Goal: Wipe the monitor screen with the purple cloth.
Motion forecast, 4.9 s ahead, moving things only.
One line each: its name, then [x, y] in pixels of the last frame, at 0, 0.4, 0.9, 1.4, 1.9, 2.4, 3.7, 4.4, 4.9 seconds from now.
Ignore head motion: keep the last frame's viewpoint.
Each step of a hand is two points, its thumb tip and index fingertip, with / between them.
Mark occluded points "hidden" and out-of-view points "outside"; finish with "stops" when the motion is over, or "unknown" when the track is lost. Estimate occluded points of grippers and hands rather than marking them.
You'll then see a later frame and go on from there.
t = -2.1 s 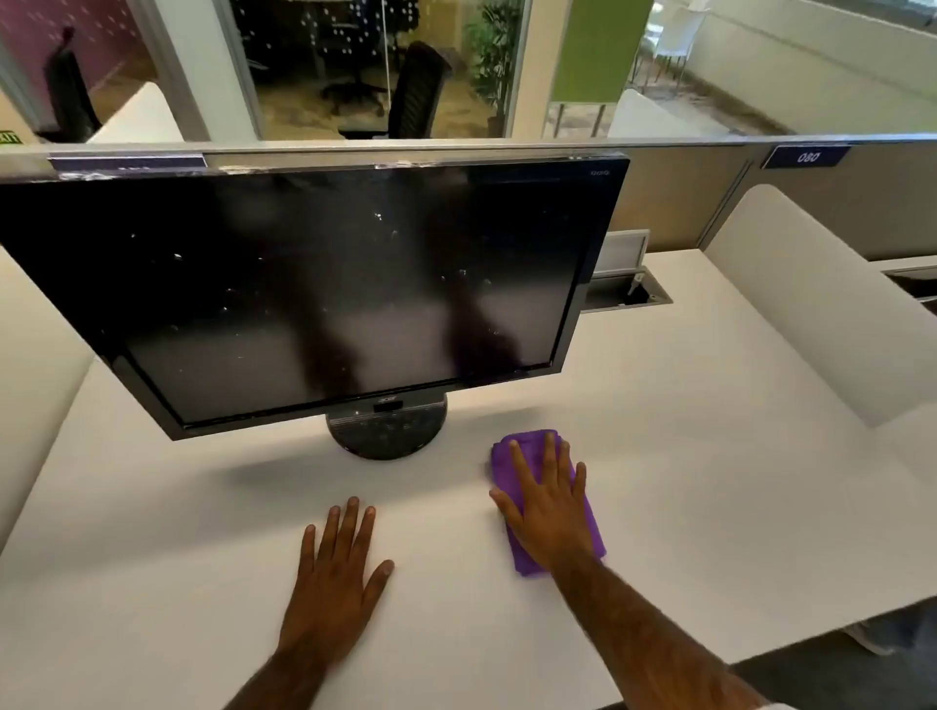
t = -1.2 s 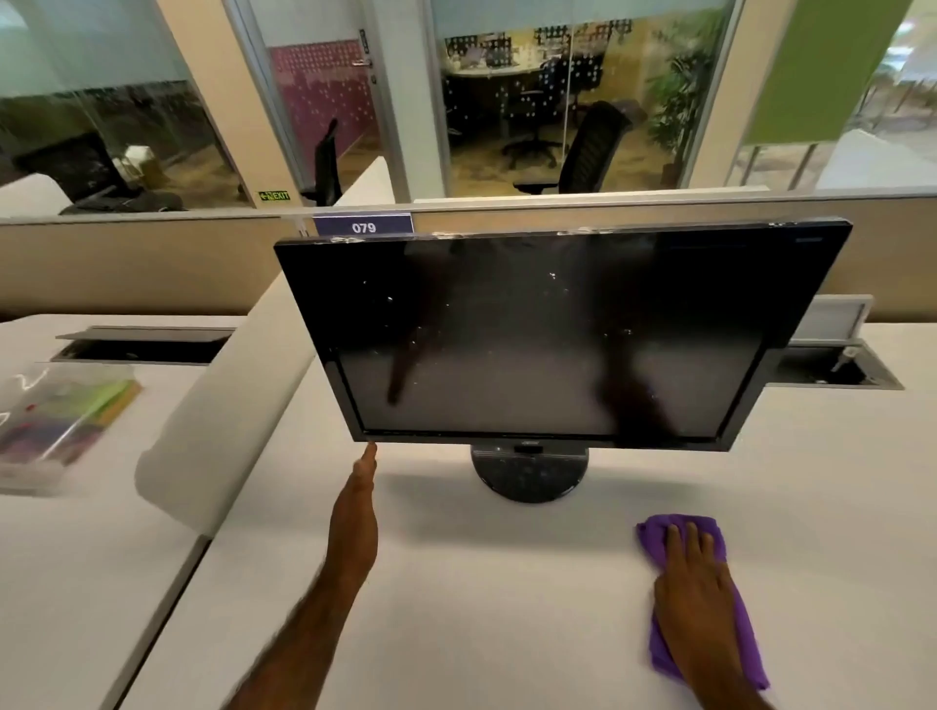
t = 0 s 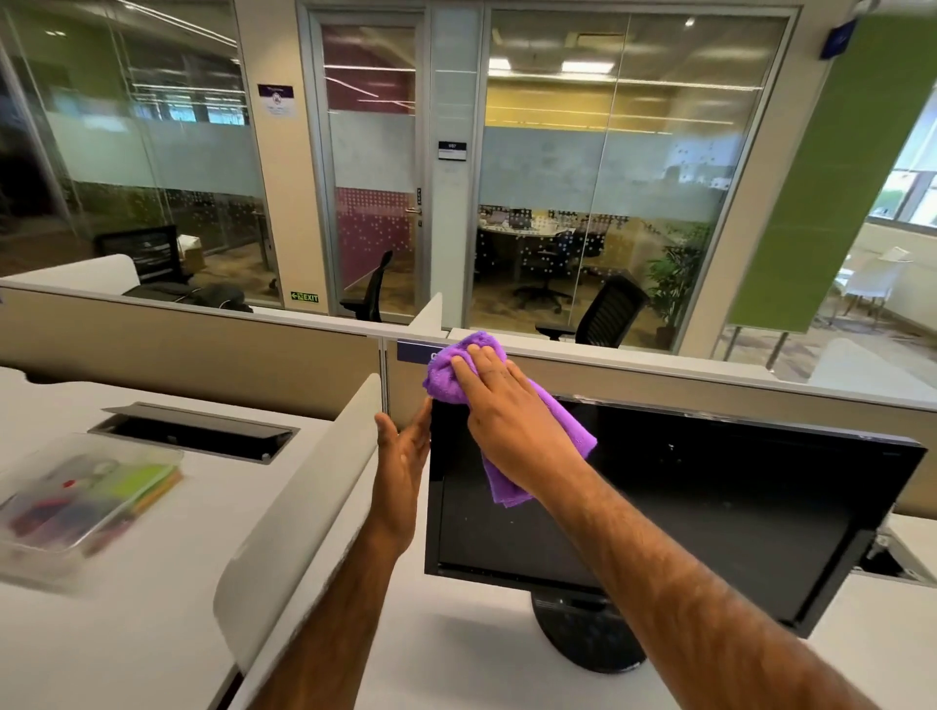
purple cloth: [505, 417] [546, 429] [577, 434] [658, 448] [752, 466] [664, 455] [883, 496] [917, 500] [933, 512]
left hand: [406, 412]/[437, 397] [414, 416]/[435, 393] [462, 423]/[457, 367] [468, 423]/[459, 374] [490, 420]/[472, 368] [513, 434]/[507, 380] [720, 457]/[696, 394] [808, 464]/[795, 409] [808, 472]/[804, 414]
right hand: [476, 404]/[458, 352] [520, 417]/[490, 360] [542, 422]/[517, 363] [621, 435]/[598, 374] [703, 456]/[684, 388] [637, 442]/[617, 379] [836, 473]/[821, 405] [876, 478]/[866, 410] [931, 495]/outside

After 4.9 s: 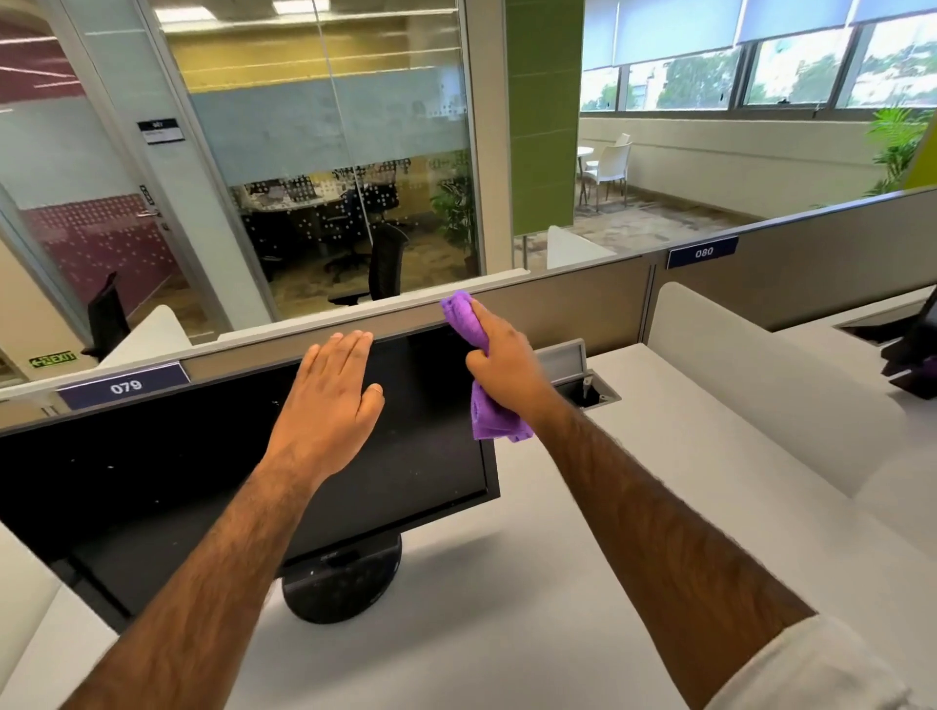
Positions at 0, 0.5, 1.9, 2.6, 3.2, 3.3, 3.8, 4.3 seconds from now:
purple cloth: [485, 370] [500, 428] [528, 541] [490, 447] [479, 364] [480, 363] [427, 373] [335, 396]
left hand: [372, 381]/[363, 329] [376, 383]/[366, 331] [373, 389]/[367, 333] [372, 390]/[364, 329] [368, 381]/[357, 326] [358, 384]/[345, 330] [252, 404]/[247, 350] [159, 428]/[157, 374]
right hand: [476, 357]/[472, 299] [492, 423]/[492, 388] [520, 517]/[511, 509] [487, 413]/[478, 410] [454, 357]/[460, 295] [453, 357]/[453, 293] [387, 372]/[385, 305] [286, 396]/[290, 329]

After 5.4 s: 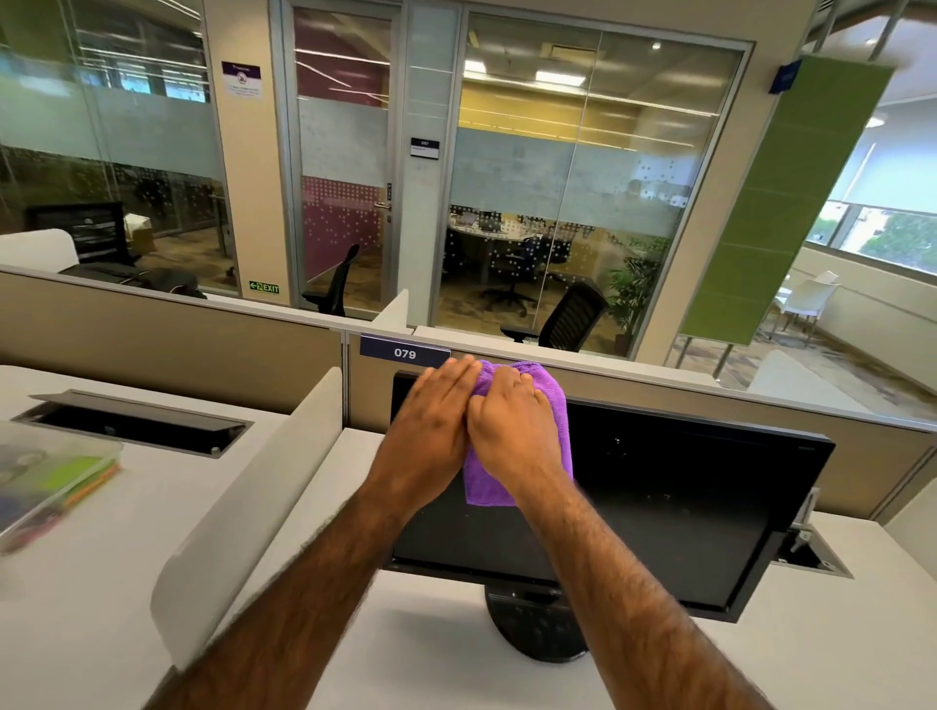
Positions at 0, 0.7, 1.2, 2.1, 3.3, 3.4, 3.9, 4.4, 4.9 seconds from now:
purple cloth: [517, 435] [530, 434] [523, 436] [418, 425] [378, 582] [377, 595] [380, 608] [387, 507] [412, 427]
left hand: [471, 408]/[474, 362] [560, 415]/[514, 367] [567, 436]/[542, 373] [414, 401]/[401, 354] [375, 539]/[378, 528] [375, 551]/[379, 540] [374, 550]/[386, 556] [381, 447]/[394, 464] [418, 379]/[414, 358]
right hand: [484, 401]/[497, 384] [652, 434]/[660, 399] [660, 437]/[660, 400] [662, 449]/[660, 400] [659, 455]/[662, 407] [659, 454]/[662, 408] [662, 455]/[661, 408] [659, 458]/[659, 406] [669, 458]/[660, 404]

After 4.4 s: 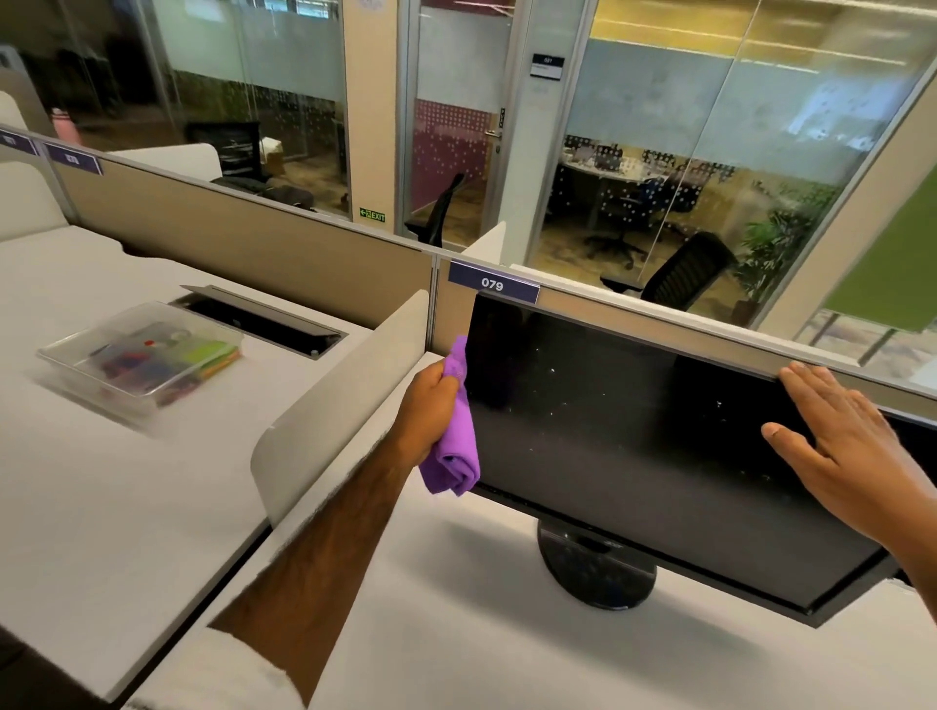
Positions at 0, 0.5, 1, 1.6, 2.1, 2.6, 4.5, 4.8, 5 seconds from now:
purple cloth: [452, 422] [486, 348] [574, 360] [684, 400] [671, 384] [681, 378] hidden [877, 506] [833, 491]
left hand: [454, 364]/[464, 383] [498, 299]/[498, 277] [621, 348]/[627, 295] [775, 333]/[753, 384] [728, 248]/[707, 304] [569, 323]/[565, 292] unknown
right hand: [767, 424]/[781, 369] [780, 427]/[783, 366] [778, 422]/[785, 361] [737, 391]/[753, 375] [630, 367]/[694, 341] [650, 394]/[689, 326] unknown

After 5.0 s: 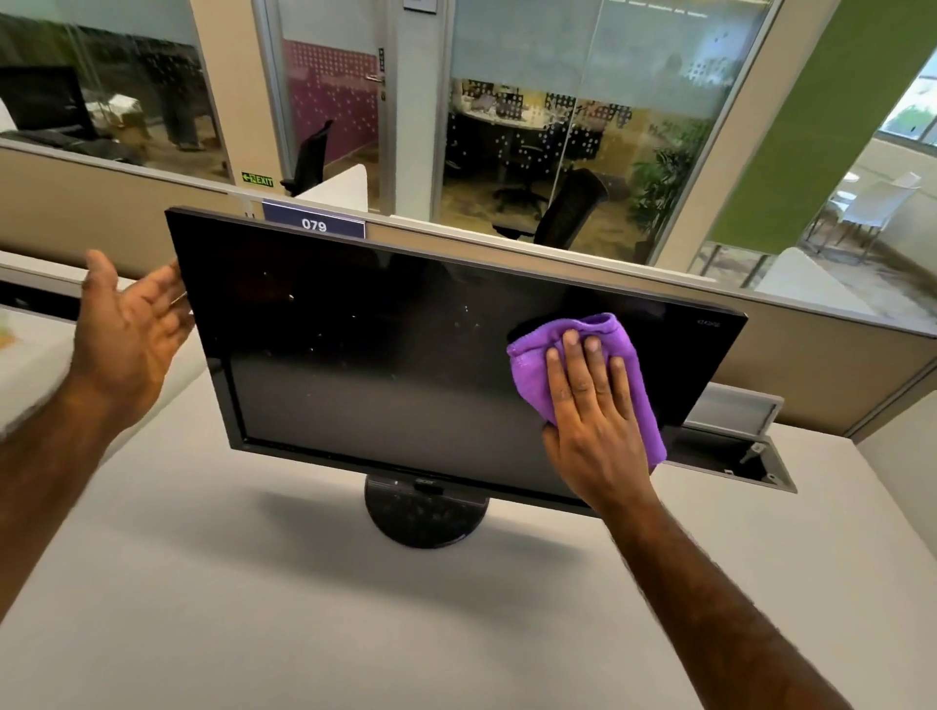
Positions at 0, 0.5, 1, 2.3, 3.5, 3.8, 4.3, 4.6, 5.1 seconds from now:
purple cloth: [586, 388] [581, 401] [574, 445] [611, 403] [565, 488] [617, 456] [599, 418] [573, 441] [560, 418]
left hand: [100, 256]/[190, 265] [318, 270]/[332, 222] [315, 255]/[344, 229] [321, 277]/[351, 231] [314, 288]/[347, 233] [318, 288]/[347, 235] [319, 292]/[348, 236] [319, 293]/[348, 236] [326, 301]/[351, 236]
right hand: [556, 397]/[559, 346] [554, 422]/[553, 365] [551, 471]/[546, 417] [593, 432]/[571, 387] [562, 505]/[517, 485] [606, 473]/[570, 439] [584, 440]/[549, 403] [564, 459]/[523, 430] [548, 430]/[516, 390]

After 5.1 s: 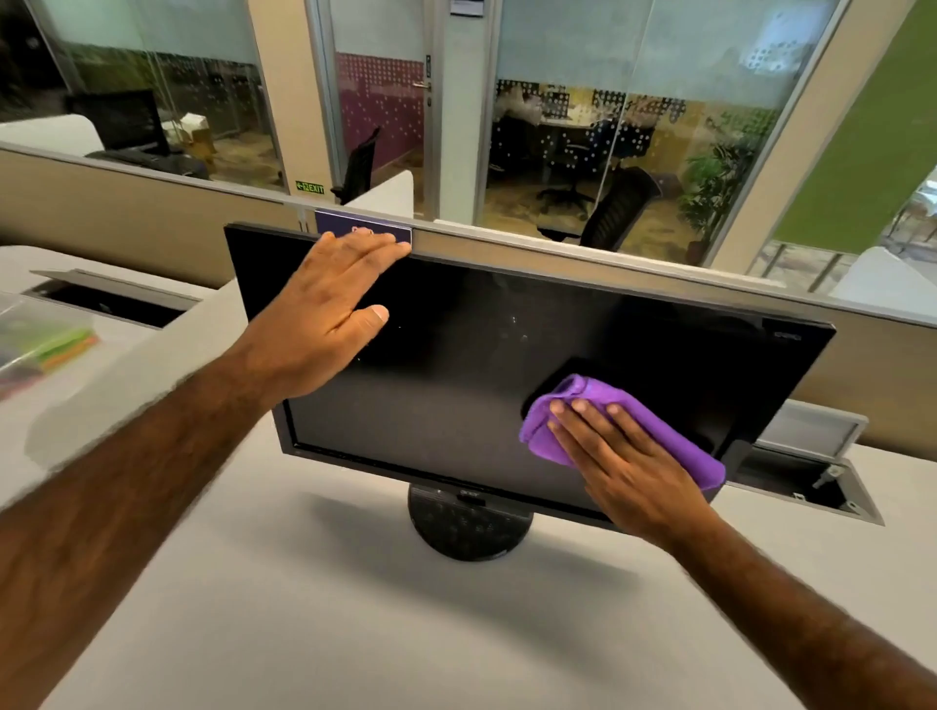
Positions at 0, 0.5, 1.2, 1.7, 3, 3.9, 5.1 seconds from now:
purple cloth: [615, 435] [606, 428] [611, 380] [575, 394] [575, 405] [596, 488] [637, 403]
left hand: [377, 312]/[403, 246] [379, 313]/[402, 244] [380, 314]/[402, 246] [340, 283]/[357, 224] [207, 304]/[260, 292] [203, 309]/[266, 292] [214, 308]/[259, 290]
right hand: [601, 446]/[568, 404] [589, 451]/[554, 412] [572, 398]/[561, 344] [552, 417]/[520, 374] [546, 442]/[529, 395] [590, 506]/[541, 488] [584, 415]/[601, 361]

